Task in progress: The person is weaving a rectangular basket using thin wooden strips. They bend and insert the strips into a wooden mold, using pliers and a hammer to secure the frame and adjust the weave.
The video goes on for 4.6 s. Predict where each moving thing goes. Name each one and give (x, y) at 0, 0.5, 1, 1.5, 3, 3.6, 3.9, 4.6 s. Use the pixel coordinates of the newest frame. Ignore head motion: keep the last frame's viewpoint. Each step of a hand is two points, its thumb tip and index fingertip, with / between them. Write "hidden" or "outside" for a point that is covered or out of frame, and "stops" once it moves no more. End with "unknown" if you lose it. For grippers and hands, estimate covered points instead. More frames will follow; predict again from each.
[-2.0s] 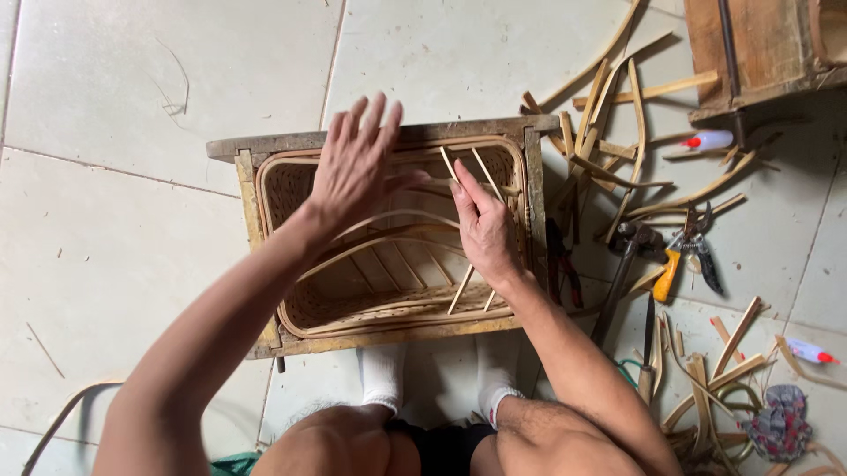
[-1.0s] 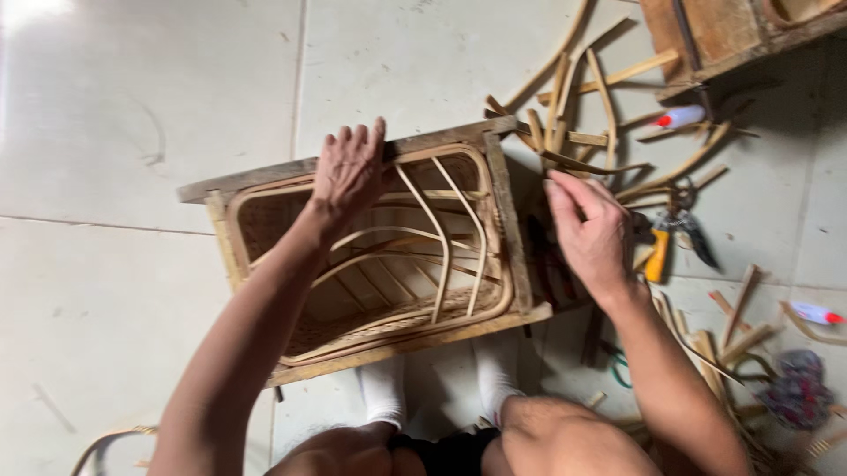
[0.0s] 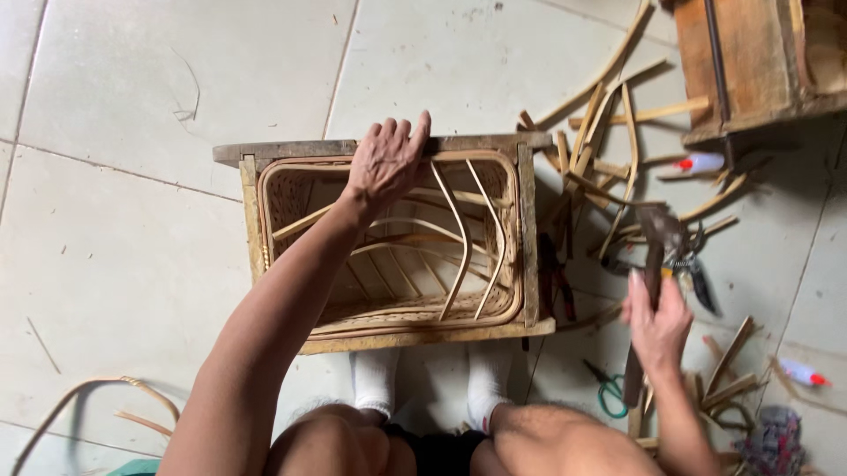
hammer with dark wooden handle: (648, 284) (475, 175) (498, 169) (629, 292) (609, 329) stops
wooden mold holding a woven basket: (390, 242) (392, 247) (398, 241) (398, 246) (398, 246) (375, 251) (380, 246) (380, 246)
thin pale bent wooden strip: (467, 241) (467, 241) (467, 241) (467, 241) (503, 206) hidden hidden hidden
slender bent wooden strip: (503, 238) (503, 238) (503, 238) (503, 238) (503, 238) (544, 263) hidden hidden
rounded rectangular wooden rim hoop: (390, 242) (390, 242) (390, 242) (390, 242) (390, 242) (390, 242) (374, 251) (388, 243)
left hand: (420, 161)/(421, 115) (411, 153)/(421, 103) (415, 150)/(422, 105) (341, 213)/(329, 181) (407, 167)/(416, 138) (409, 171)/(434, 140) (371, 188)/(369, 173) (328, 171)/(327, 179)
right hand: (631, 282)/(630, 292) (485, 190)/(478, 183) (508, 195)/(496, 194) (621, 297)/(634, 290) (483, 185)/(497, 187) (514, 180)/(507, 189) (542, 184)/(570, 163) (425, 160)/(414, 176)

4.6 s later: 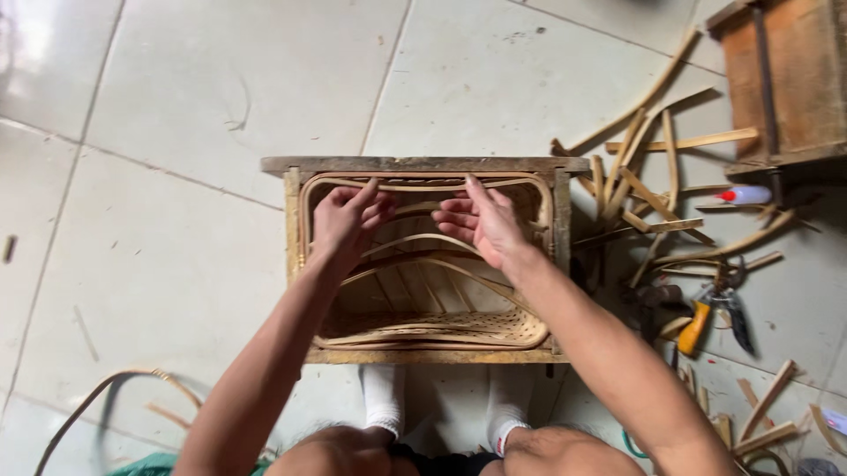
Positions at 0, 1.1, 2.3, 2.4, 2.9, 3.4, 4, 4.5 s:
wooden mold holding a woven basket: (427, 260) (416, 265) (432, 267) (436, 269) (440, 271) (435, 275) (419, 273) (432, 279)
rounded rectangular wooden rim hoop: (427, 260) (420, 270) (430, 272) (435, 273) (437, 270) (429, 277) (427, 282) (429, 295)
left hand: (375, 184)/(373, 191) (444, 196)/(437, 189) (414, 182)/(410, 136) (389, 178)/(400, 135) (379, 215)/(376, 175) (364, 187)/(366, 194) (302, 204)/(295, 196) (306, 204)/(302, 203)
right hand: (473, 180)/(459, 194) (530, 187)/(554, 155) (480, 208)/(477, 163) (458, 203)/(454, 173) (452, 191)/(460, 188) (454, 204)/(461, 189) (592, 334)/(594, 325) (621, 345)/(622, 335)

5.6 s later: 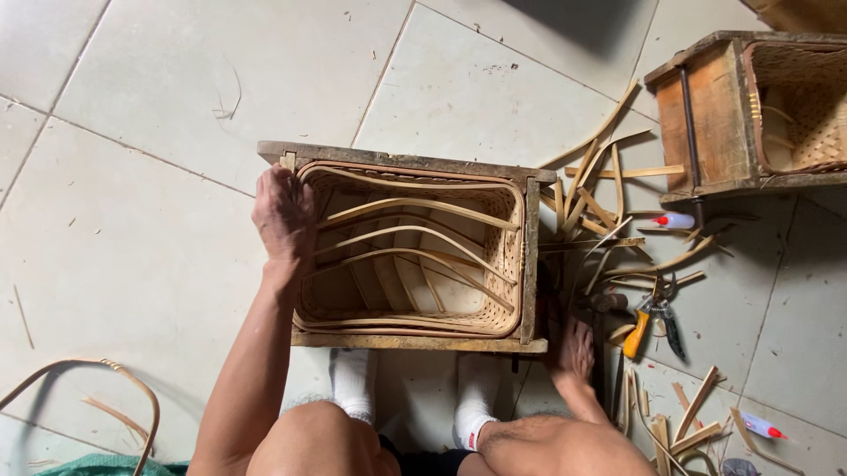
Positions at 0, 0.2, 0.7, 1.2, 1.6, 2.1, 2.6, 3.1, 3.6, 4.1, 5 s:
red-handled pliers: hidden hidden (599, 282) (315, 208) (316, 202) (305, 193) (343, 208) (514, 213) (505, 203) (487, 196) (493, 196)
wooden mold holding a woven basket: (408, 251) (412, 252) (417, 249) (396, 244) (389, 238) (386, 240) (409, 250) (380, 251) (379, 244) (372, 233) (378, 236)
rounded rectangular wooden rim hoop: (408, 251) (412, 252) (417, 249) (396, 244) (389, 238) (386, 240) (409, 250) (380, 251) (379, 244) (372, 236) (378, 236)
left hand: (305, 186)/(289, 174) (303, 185)/(290, 173) (307, 187)/(294, 176) (313, 190)/(283, 167) (317, 192)/(282, 166) (313, 191)/(286, 168) (334, 194)/(307, 167) (413, 173)/(430, 142) (428, 176)/(429, 147) (450, 168)/(474, 134) (442, 177)/(438, 134)
right hand: (568, 348)/(577, 306) (578, 331)/(582, 308) (591, 324)/(578, 311) (359, 252)/(344, 232) (365, 242)/(353, 227) (366, 231)/(362, 239) (388, 261)/(375, 248) (516, 268)/(494, 248) (489, 264)/(474, 253) (476, 262)/(464, 247) (497, 267)/(479, 265)

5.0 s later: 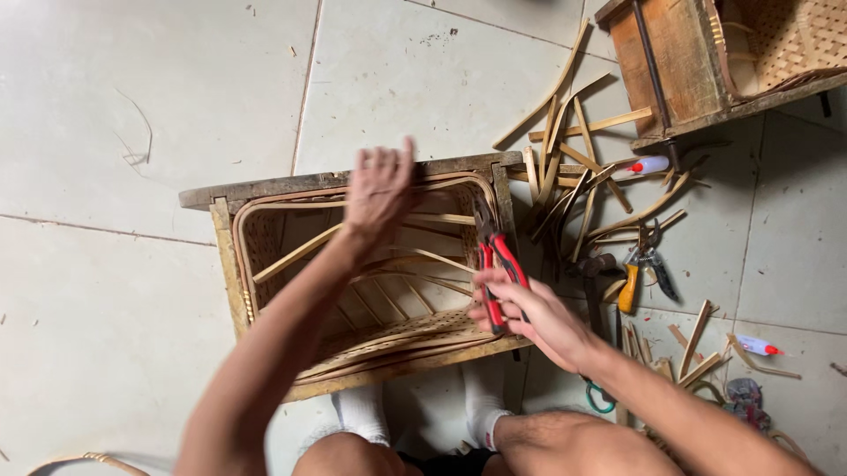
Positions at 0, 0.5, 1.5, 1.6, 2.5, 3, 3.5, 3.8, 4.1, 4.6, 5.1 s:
red-handled pliers: (495, 259) (590, 344) (575, 323) stops
wooden mold holding a woven basket: (367, 275) (374, 276) (372, 272) (374, 268) (368, 268) (365, 267) (358, 261) (359, 265) (371, 270) (358, 266) (358, 264)
wider tan bent wooden strip: hidden (554, 159) (554, 159) (554, 177) (577, 226) (493, 251) (491, 244) (488, 250) stops
rounded rectangular wooden rim hoop: (367, 275) (374, 276) (372, 272) (374, 268) (368, 268) (365, 267) (358, 261) (359, 265) (371, 270) (358, 266) (358, 264)
left hand: (419, 184)/(405, 140) (410, 205)/(369, 167) (428, 201)/(382, 178) (428, 201)/(382, 175) (420, 197)/(377, 172) (430, 242)/(416, 198) (428, 354)/(422, 323) (433, 359)/(422, 329) (427, 257)/(419, 219) (426, 186)/(385, 161) (430, 183)/(385, 158)
right hand: (501, 282)/(481, 280) (568, 358)/(570, 362) (544, 169)/(557, 169) (533, 184)/(543, 179) (569, 165)/(568, 140) (484, 202)/(489, 177) (481, 195)/(484, 171) (476, 205)/(479, 182) (461, 211)/(464, 188) (454, 206)/(453, 184) (454, 205)/(453, 182)

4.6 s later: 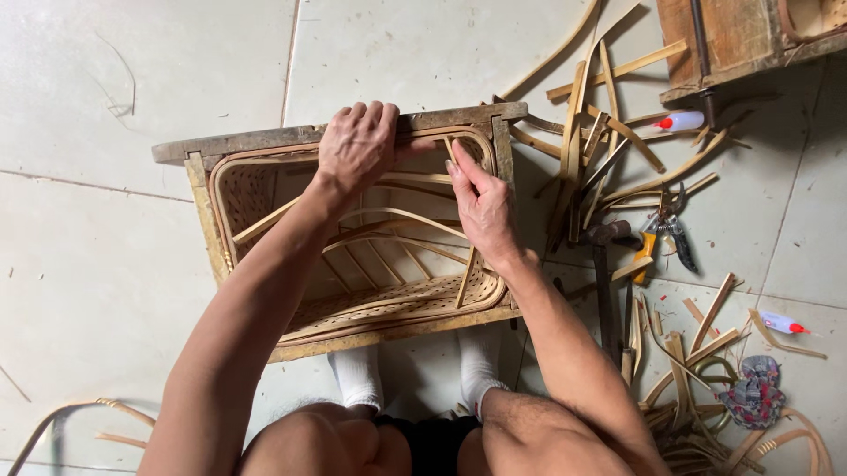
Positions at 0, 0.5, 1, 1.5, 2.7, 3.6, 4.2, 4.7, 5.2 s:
wooden mold holding a woven basket: (352, 233) (352, 231) (361, 231) (385, 231) (385, 234) (374, 233) (365, 231) (367, 230) (371, 235)
narrow pale bent wooden strip: hidden hidden hidden (604, 143) (604, 143) (592, 142) (628, 161) (448, 225) (448, 227)
rounded rectangular wooden rim hoop: (352, 233) (352, 231) (361, 231) (385, 231) (385, 234) (374, 233) stops
left hand: (426, 147)/(384, 119) (430, 145)/(384, 115) (387, 153)/(363, 88) (336, 144)/(347, 98) (364, 155)/(345, 128) (383, 201)/(371, 159) (407, 334)/(395, 312) (408, 332)/(400, 302) (402, 334)/(403, 298)
right hand: (453, 171)/(454, 146) (454, 170)/(455, 144) (456, 178)/(465, 149) (387, 131)/(387, 132) (405, 154)/(402, 120) (583, 150)/(602, 142) (642, 83)/(652, 53) (432, 177)/(437, 147) (424, 183)/(423, 153)

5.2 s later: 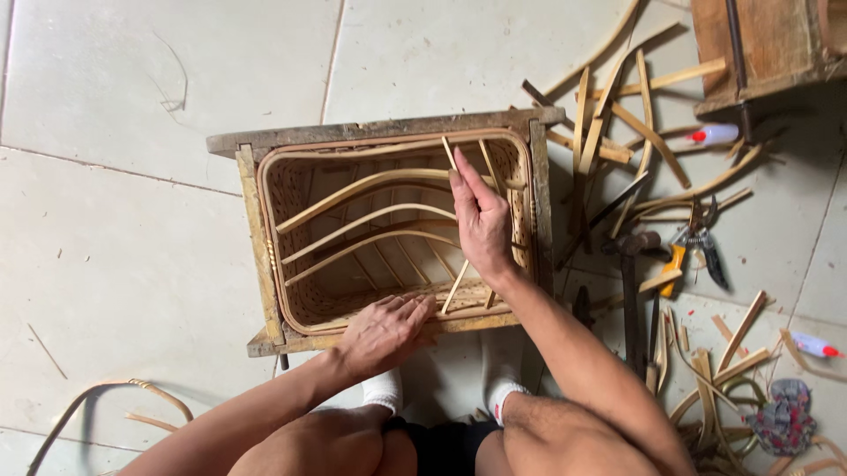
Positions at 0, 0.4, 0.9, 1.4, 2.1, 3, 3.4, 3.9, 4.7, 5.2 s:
wooden mold holding a woven basket: (397, 233) (403, 234) (405, 226) (422, 230) (422, 230) (414, 235) (415, 236) (411, 228) (409, 235) (416, 234)
rounded rectangular wooden rim hoop: (397, 233) (403, 234) (405, 226) (422, 230) (423, 231) (412, 239) stops
left hand: (426, 332)/(427, 297) (421, 159)/(377, 122) (420, 151)/(381, 112) (328, 148)/(339, 163) (349, 165)/(351, 170) (313, 307)/(252, 288) (303, 299)/(265, 280) (293, 289)/(265, 272) (301, 305)/(271, 294) (394, 152)/(375, 98)
right hand: (456, 183)/(456, 153) (446, 179)/(447, 154) (442, 176)/(445, 150) (396, 143)/(379, 176) (399, 136)/(378, 159) (456, 176)/(471, 156) (596, 273)/(605, 248) (546, 303)/(557, 277) (473, 207)/(479, 182) (454, 167)/(454, 152)

